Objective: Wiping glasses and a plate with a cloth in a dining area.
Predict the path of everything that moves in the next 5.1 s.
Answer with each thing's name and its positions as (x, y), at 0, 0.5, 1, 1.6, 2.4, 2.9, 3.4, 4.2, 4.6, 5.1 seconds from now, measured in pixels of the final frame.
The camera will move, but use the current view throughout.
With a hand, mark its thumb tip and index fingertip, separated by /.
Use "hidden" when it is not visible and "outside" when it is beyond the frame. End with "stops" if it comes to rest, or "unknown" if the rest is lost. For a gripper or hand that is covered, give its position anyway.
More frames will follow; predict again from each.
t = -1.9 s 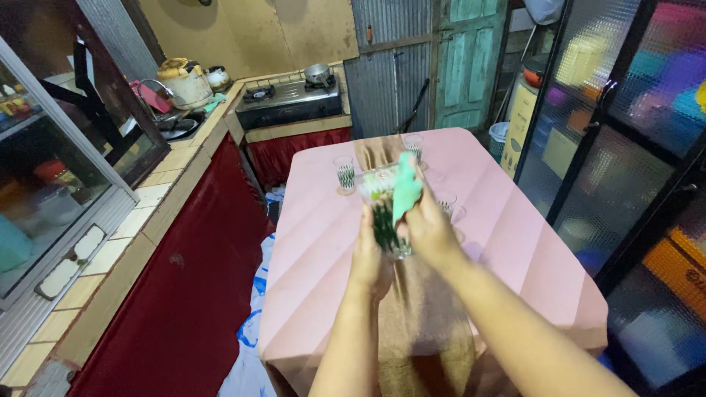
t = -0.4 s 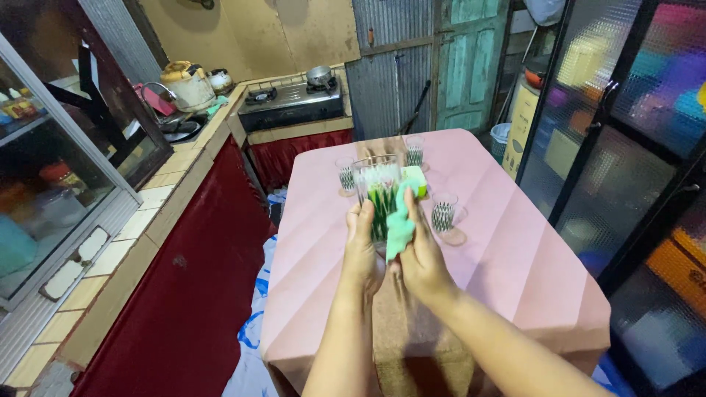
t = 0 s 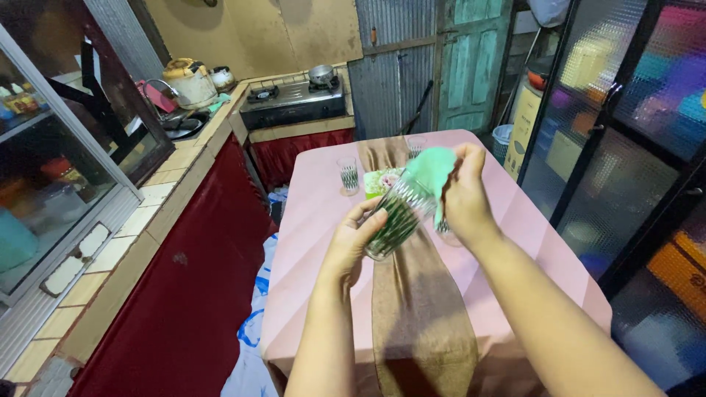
drinking glass with green pattern: (397, 217) (368, 235) (387, 239) (384, 236) (389, 232) (396, 235) (393, 227) (391, 225) (390, 224) (387, 221)
green and pink cloth: (431, 173) (397, 264) (406, 246) (404, 243) (405, 237) (414, 243) (410, 232) (416, 226) (412, 226) (411, 222)
left hand: (382, 215)/(384, 199) (321, 195)/(331, 205) (348, 199)/(350, 202) (340, 198)/(350, 204) (347, 197)/(360, 198) (357, 205)/(369, 198) (353, 196)/(363, 197) (349, 209)/(355, 201) (351, 212)/(358, 201) (341, 204)/(354, 203)
right hand: (442, 168)/(440, 157) (402, 276)/(396, 272) (409, 274)/(386, 232) (399, 275)/(378, 238) (406, 269)/(386, 232) (417, 271)/(387, 232) (416, 261)/(394, 226) (429, 236)/(406, 217) (427, 211)/(398, 210) (402, 245)/(390, 222)

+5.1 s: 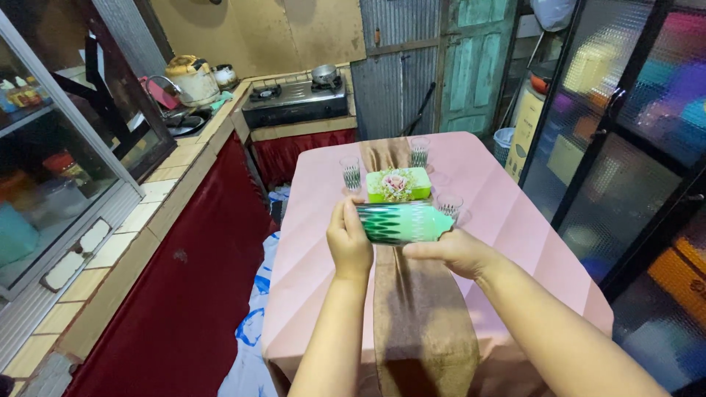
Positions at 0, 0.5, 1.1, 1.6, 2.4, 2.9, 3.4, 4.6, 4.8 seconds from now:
drinking glass with green pattern: (395, 223) (393, 234) (402, 230) (414, 240) (379, 209) (386, 217) (367, 209) (391, 236) (374, 235)
green and pink cloth: (420, 224) (411, 247) (422, 235) (432, 214) (393, 248) (409, 187) (398, 241) (418, 210) (406, 228)
left hand: (350, 204)/(362, 204) (351, 197)/(363, 209) (360, 201)/(377, 215) (398, 250)/(404, 234) (364, 216)/(382, 211) (377, 223)/(372, 204) (386, 228)/(340, 206) (382, 247)/(382, 222) (392, 256)/(364, 226)
right hand: (411, 247)/(398, 223) (391, 282)/(379, 237) (406, 261)/(397, 238) (419, 204)/(415, 212) (399, 262)/(388, 240) (402, 202)/(396, 183) (409, 227)/(394, 225) (424, 222)/(400, 214) (406, 236)/(389, 225)

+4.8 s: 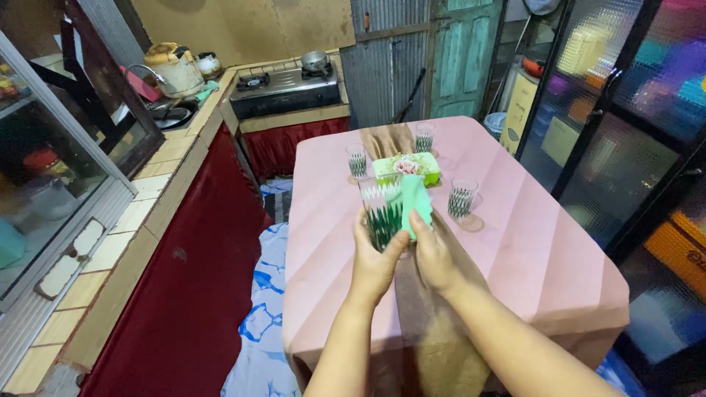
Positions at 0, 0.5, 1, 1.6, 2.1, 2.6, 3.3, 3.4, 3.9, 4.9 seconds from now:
drinking glass with green pattern: (384, 214) (389, 221) (384, 218) (379, 223) (367, 217) (363, 211) stops
green and pink cloth: (416, 205) (416, 210) (413, 247) (402, 238) (386, 228) (380, 228) (378, 232) stops
left hand: (404, 233)/(373, 205) (402, 235)/(392, 218) (400, 233)/(374, 216) (393, 239)/(366, 220) (377, 234)/(356, 220) (369, 230)/(350, 213) (365, 227)/(350, 212) (364, 227)/(349, 211) (365, 228)/(345, 211) (362, 233)/(352, 213)
right hand: (417, 213)/(397, 204) (420, 216)/(403, 199) (419, 235)/(409, 236) (394, 244)/(396, 223) (377, 233)/(381, 217) (376, 233)/(376, 216) (376, 237)/(375, 216) stops

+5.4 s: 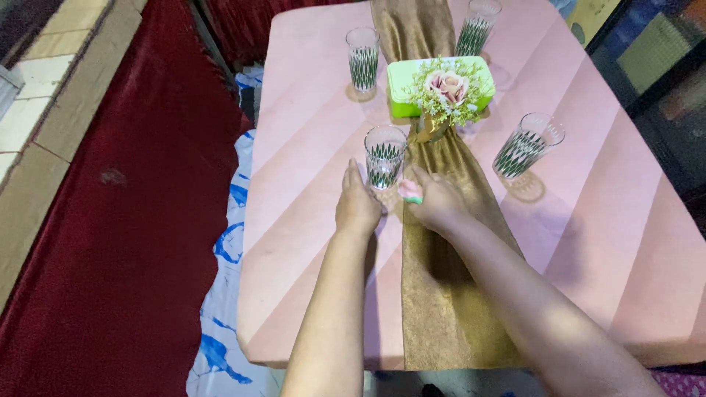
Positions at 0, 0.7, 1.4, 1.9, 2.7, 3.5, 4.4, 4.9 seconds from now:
green and pink cloth: (411, 193) (432, 141) outside hidden hidden hidden outside outside
left hand: (377, 196)/(348, 158) (344, 156)/(323, 107) unknown
right hand: (412, 205)/(418, 163) (445, 164)/(438, 126) (577, 43)/outside unknown

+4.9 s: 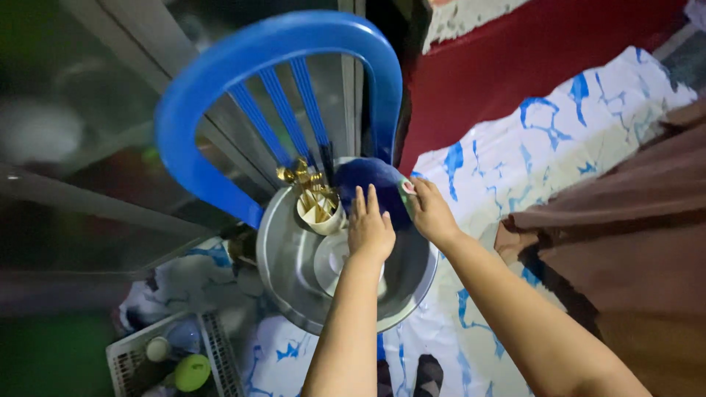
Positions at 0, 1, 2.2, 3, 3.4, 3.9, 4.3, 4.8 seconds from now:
green and pink cloth: (408, 189) (404, 211) outside hidden hidden hidden hidden hidden
blue glass plate: (373, 191) (381, 194) (581, 177) outside outside outside outside outside
left hand: (388, 214)/(369, 184) (391, 215)/(377, 195) (621, 164)/(654, 176) unknown
right hand: (412, 195)/(413, 178) (409, 210)/(406, 207) outside unknown

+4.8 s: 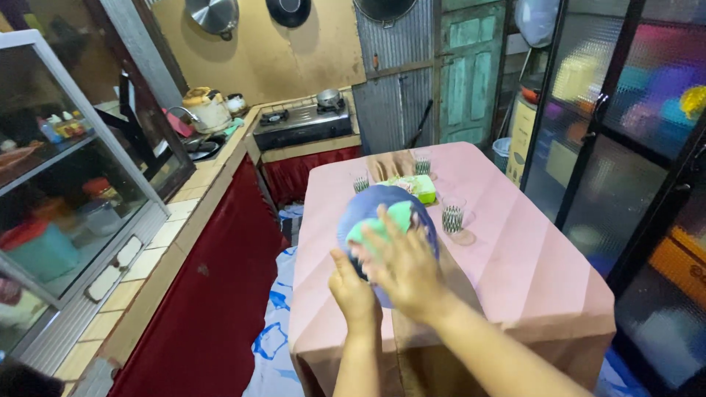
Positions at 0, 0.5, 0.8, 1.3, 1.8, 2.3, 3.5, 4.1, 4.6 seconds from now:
green and pink cloth: (381, 229) (411, 198) (394, 198) (427, 204) (436, 177) (433, 188) (418, 221) (445, 160) (428, 157)
blue glass plate: (387, 243) (394, 242) (410, 240) (387, 199) (407, 207) (407, 203) (400, 200) (425, 210) (427, 212)
left hand: (333, 253)/(367, 260) (337, 240)/(368, 241) (364, 228)/(389, 235) (333, 214)/(361, 204) (354, 214)/(376, 202) (354, 214)/(377, 202) (344, 218)/(367, 202) (364, 210)/(387, 198) (371, 209)/(395, 203)
right hand: (379, 256)/(372, 225) (408, 208)/(417, 177) (389, 219)/(381, 192) (420, 225)/(425, 190) (435, 188)/(438, 157) (427, 201)/(428, 170) (408, 254)/(398, 225) (444, 166)/(448, 142) (422, 169)/(413, 156)

